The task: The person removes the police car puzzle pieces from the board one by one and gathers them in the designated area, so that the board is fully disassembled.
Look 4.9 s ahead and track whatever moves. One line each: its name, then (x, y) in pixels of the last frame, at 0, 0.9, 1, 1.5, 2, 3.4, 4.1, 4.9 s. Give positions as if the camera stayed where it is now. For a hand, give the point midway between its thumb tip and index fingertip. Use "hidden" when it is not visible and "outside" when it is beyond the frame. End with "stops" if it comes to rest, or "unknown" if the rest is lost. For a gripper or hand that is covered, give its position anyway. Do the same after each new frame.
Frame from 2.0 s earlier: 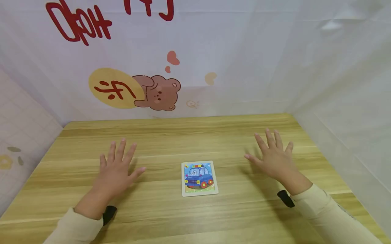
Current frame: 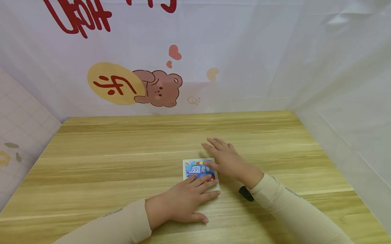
blue and yellow corner puzzle piece: (189, 166) (189, 166) (189, 166) (189, 165) (189, 165) (189, 165) (188, 165) (200, 157)
left hand: (214, 209) (213, 217) stops
right hand: (203, 155) (192, 162) (191, 163) (189, 165) (189, 166) (190, 165) (188, 163) (201, 155)

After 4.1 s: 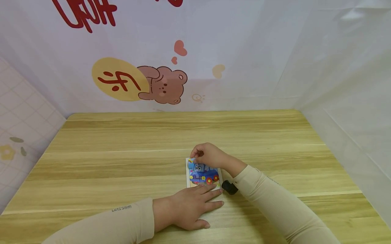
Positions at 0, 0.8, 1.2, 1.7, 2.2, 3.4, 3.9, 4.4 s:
blue and yellow corner puzzle piece: (192, 163) (204, 156) (214, 153) (224, 156) (227, 160) stops
right hand: (192, 162) (206, 153) (217, 150) (226, 152) (228, 157) (228, 160) stops

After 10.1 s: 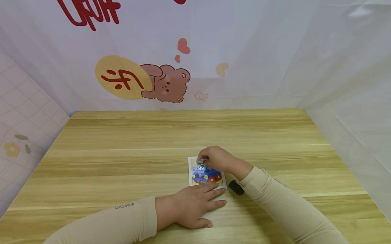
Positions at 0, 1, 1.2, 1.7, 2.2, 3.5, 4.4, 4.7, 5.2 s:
puzzle piece with police siren lights: (203, 161) (203, 162) (203, 162) (202, 163) (200, 163) (203, 162) (204, 162) (205, 159) (218, 152)
right hand: (201, 165) (202, 165) (201, 166) (201, 165) (204, 166) (203, 166) (203, 167) (205, 163) (219, 154)

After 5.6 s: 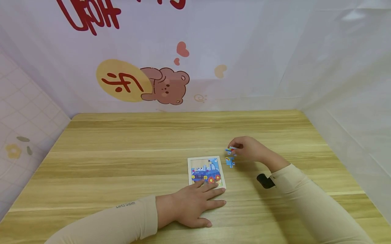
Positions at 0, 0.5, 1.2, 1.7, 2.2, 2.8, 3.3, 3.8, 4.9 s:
puzzle piece with police siren lights: (230, 150) (240, 155) (244, 160) stops
right hand: (231, 152) (240, 156) (243, 161) (243, 161) (242, 160) (237, 151) (221, 154) (214, 160) (213, 164)

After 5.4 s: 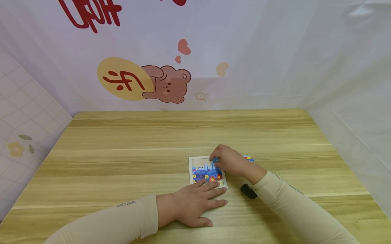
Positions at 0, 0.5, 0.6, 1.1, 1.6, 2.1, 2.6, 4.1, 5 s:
light blue corner puzzle piece: (216, 161) (216, 161) (215, 161) (216, 161) (216, 160) (215, 159) (215, 160) (254, 151) (263, 157)
right hand: (213, 165) (213, 167) (213, 167) (212, 167) (212, 164) (211, 163) (211, 164) (251, 150) (261, 158)

